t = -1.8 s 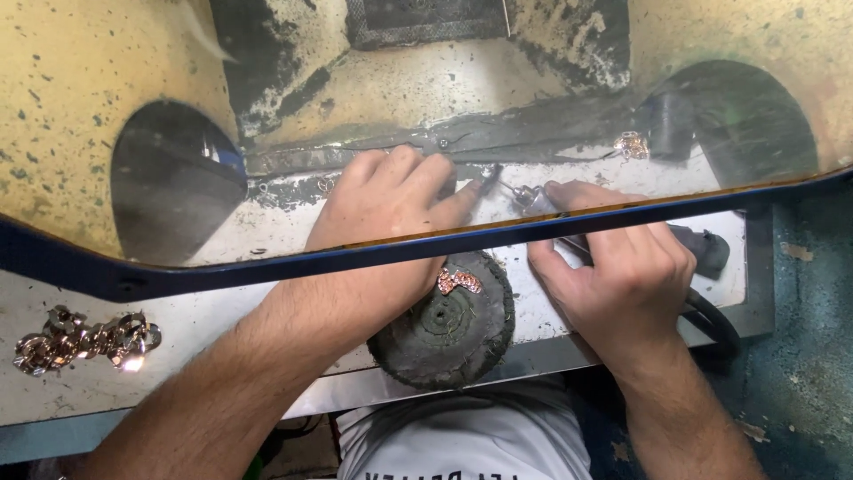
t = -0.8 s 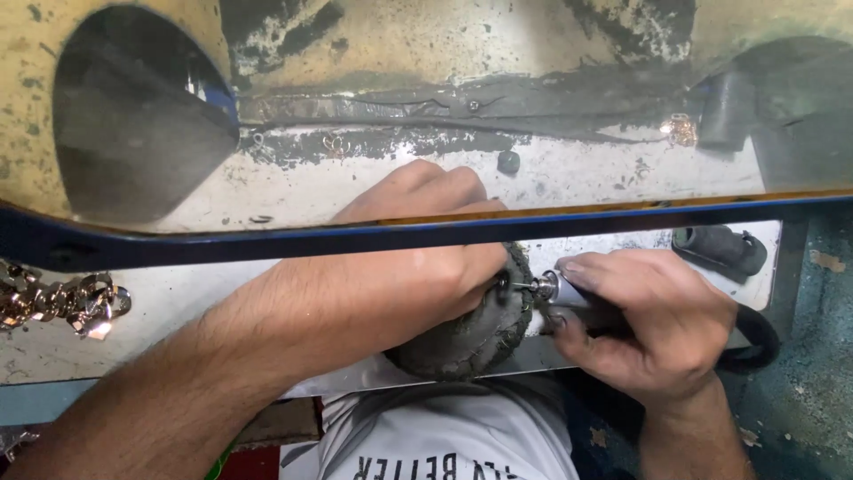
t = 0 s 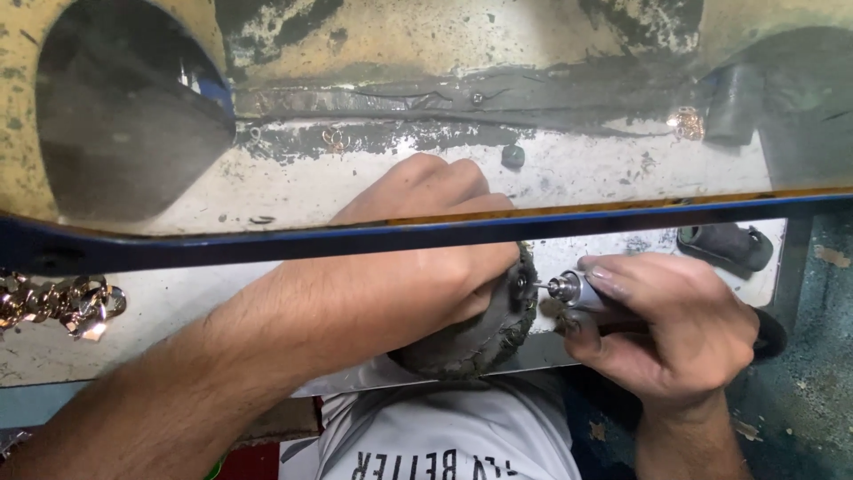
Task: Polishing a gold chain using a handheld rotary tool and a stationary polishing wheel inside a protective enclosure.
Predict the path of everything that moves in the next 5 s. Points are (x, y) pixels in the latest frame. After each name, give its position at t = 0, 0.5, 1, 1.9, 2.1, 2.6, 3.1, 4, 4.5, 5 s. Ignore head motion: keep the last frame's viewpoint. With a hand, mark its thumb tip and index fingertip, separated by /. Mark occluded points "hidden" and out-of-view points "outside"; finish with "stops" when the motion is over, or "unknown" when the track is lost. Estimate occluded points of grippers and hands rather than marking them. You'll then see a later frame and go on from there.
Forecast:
handheld rotary tool: (606, 299) (596, 294) (655, 281) (579, 230) (585, 234) (589, 236) (608, 248) (600, 243) (614, 251) (590, 245)
left hand: (479, 242)/(462, 272) (467, 257)/(457, 280) (493, 248)/(466, 273) (487, 257)/(461, 266) (459, 265)/(449, 278) (489, 258)/(461, 264) (499, 267)/(458, 269) (491, 262)/(467, 269) (464, 251)/(460, 292) (476, 272)/(464, 273)
right hand: (567, 322)/(595, 269) (558, 313)/(581, 266) (586, 274)/(634, 222) (527, 249)/(589, 242) (526, 255)/(592, 239) (527, 255)/(593, 238) (531, 268)/(593, 203) (523, 254)/(599, 199) (551, 258)/(624, 220) (517, 262)/(589, 219)

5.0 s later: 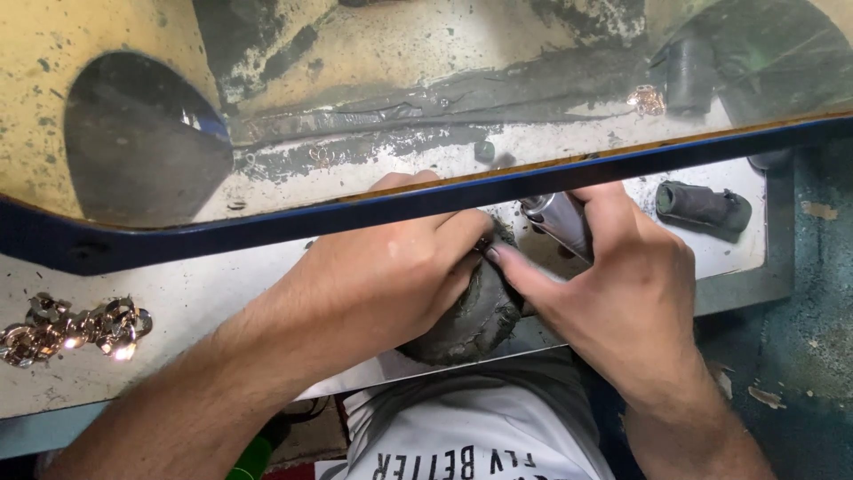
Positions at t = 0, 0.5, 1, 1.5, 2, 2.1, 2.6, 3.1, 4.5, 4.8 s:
handheld rotary tool: (568, 224) (596, 227) (602, 254) (583, 261) (584, 256) (595, 257) (585, 261) (585, 252) (654, 50) (654, 50)
thin gold link chain: (482, 245) hidden hidden hidden hidden hidden hidden hidden (489, 230) (483, 221)
left hand: (462, 260)/(451, 262) (413, 223)/(435, 273) (465, 241)/(447, 252) (472, 250)/(455, 248) (478, 249)/(448, 246) (471, 248)/(443, 248) (477, 246)/(447, 241) (475, 245)/(460, 240) (522, 244)/(512, 226) (508, 224)/(506, 210)
right hand: (503, 249)/(564, 200) (537, 248)/(595, 206) (581, 260)/(599, 218) (535, 272)/(551, 229) (533, 275)/(552, 228) (552, 271)/(570, 228) (538, 278)/(549, 230) (531, 265)/(547, 220) (526, 246)/(532, 228) (547, 233)/(544, 204)

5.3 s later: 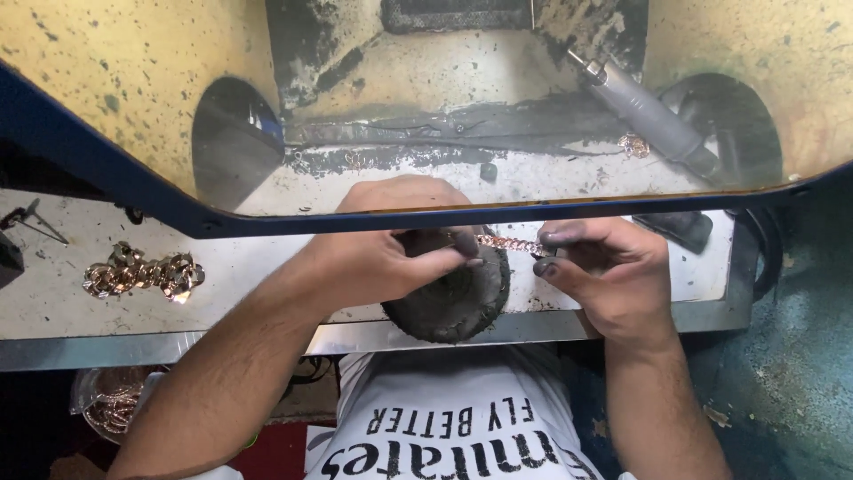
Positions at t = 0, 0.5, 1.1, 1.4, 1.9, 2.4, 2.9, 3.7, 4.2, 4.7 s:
thin gold link chain: (496, 241) (495, 239) (496, 242) (495, 246) (497, 237) (490, 239) (494, 245) (509, 256) (488, 251) (483, 243)
left hand: (470, 245)/(482, 232) (465, 226)/(475, 240) (460, 237)/(491, 227) (456, 243)/(492, 235) (486, 249)/(499, 222) (480, 255)/(486, 232) (478, 259)/(474, 238) (486, 260)/(495, 259) (482, 261)/(496, 252) (482, 248)/(490, 252)
right hand: (544, 263)/(551, 243) (539, 274)/(557, 244) (534, 276)/(561, 255) (536, 275)/(563, 255) (546, 257)/(573, 232) (549, 250)/(562, 238) (555, 259)/(564, 246) (545, 266)/(557, 249) (542, 268)/(557, 252) (511, 285)/(519, 261)

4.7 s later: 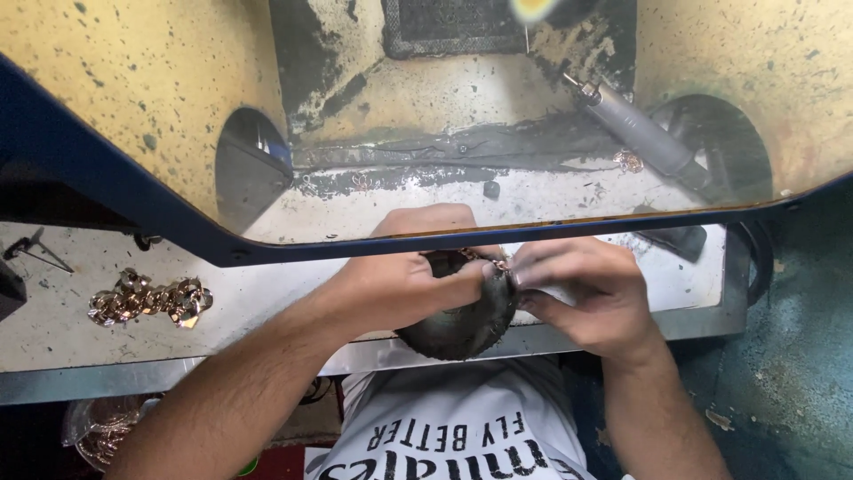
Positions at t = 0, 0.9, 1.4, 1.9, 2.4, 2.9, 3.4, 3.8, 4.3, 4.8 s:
thin gold link chain: (490, 261) (448, 248) (472, 188) (498, 126) (470, 70) (478, 62) (490, 74) (490, 98) (479, 92) (507, 46)
left hand: (490, 267)/(497, 270) (469, 247)/(480, 254) (451, 236)/(474, 236) (494, 122)/(503, 114) (476, 74)/(491, 70) (466, 65)/(490, 69) (478, 83)/(508, 70) (493, 99)/(511, 88) (487, 85)/(492, 78) (504, 33)/(519, 22)
right hand: (517, 301)/(524, 277) outside (671, 246)/(687, 238) (536, 116)/(513, 105) (504, 67)/(537, 26) (523, 55)/(579, 34) (492, 103)/(513, 47) (507, 94)/(519, 66) (500, 107)/(511, 86) (507, 55)/(523, 47)

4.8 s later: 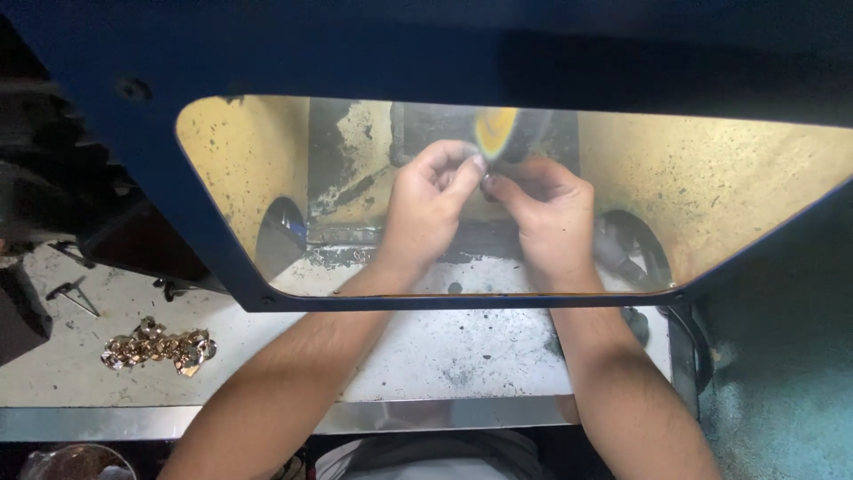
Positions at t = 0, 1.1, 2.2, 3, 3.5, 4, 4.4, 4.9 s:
thin gold link chain: (480, 167) (466, 186) (486, 177) (465, 181) stops
left hand: (477, 159)/(489, 151) (479, 187)/(478, 178) (478, 175)/(484, 167) (478, 174)/(486, 168) (478, 184)/(475, 182) (459, 178)/(480, 189) (474, 178)/(476, 174) (474, 178)/(482, 174)
right hand: (479, 173)/(491, 168) (484, 186)/(502, 181) (494, 187)/(506, 179) (497, 177)/(502, 174) (480, 186)/(496, 179) (480, 183)/(490, 181) (484, 186)/(500, 181) (488, 188)/(499, 179)

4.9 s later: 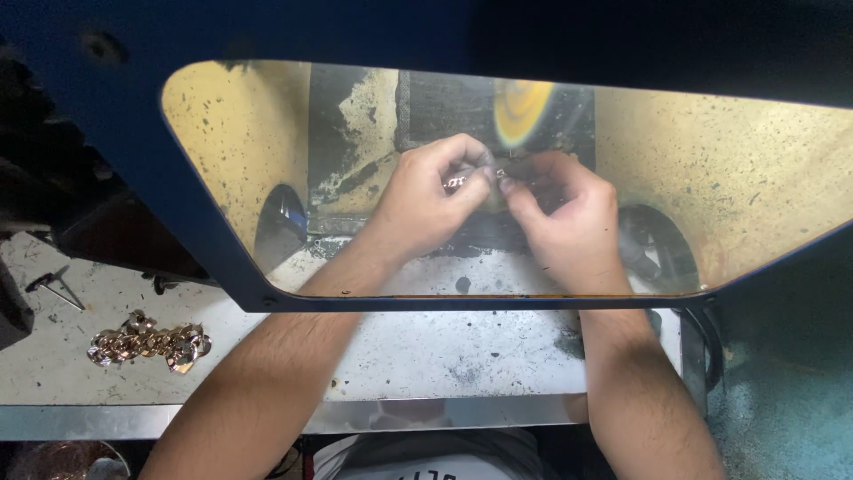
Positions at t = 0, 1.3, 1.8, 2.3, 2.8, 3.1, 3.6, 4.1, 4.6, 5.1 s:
thin gold link chain: (477, 177) (506, 158) (506, 149) (505, 173) (479, 172) (475, 185) (486, 174) (486, 155) (480, 139) (489, 168)
left hand: (488, 168)/(496, 163) (503, 153)/(506, 138) (506, 147)/(506, 135) (486, 165)/(494, 158) (489, 169)/(496, 166) (491, 182)/(499, 176) (491, 179)/(502, 170) (497, 156)/(503, 147) (498, 134)/(501, 123) (504, 176)/(501, 171)
right hand: (502, 178)/(513, 168) (519, 158)/(511, 157) (520, 152)/(531, 168) (512, 182)/(511, 176) (517, 171)/(521, 169) (530, 182)/(522, 174) (527, 172)/(538, 165) (511, 163)/(526, 175) (506, 155)/(532, 171) (517, 185)/(538, 172)

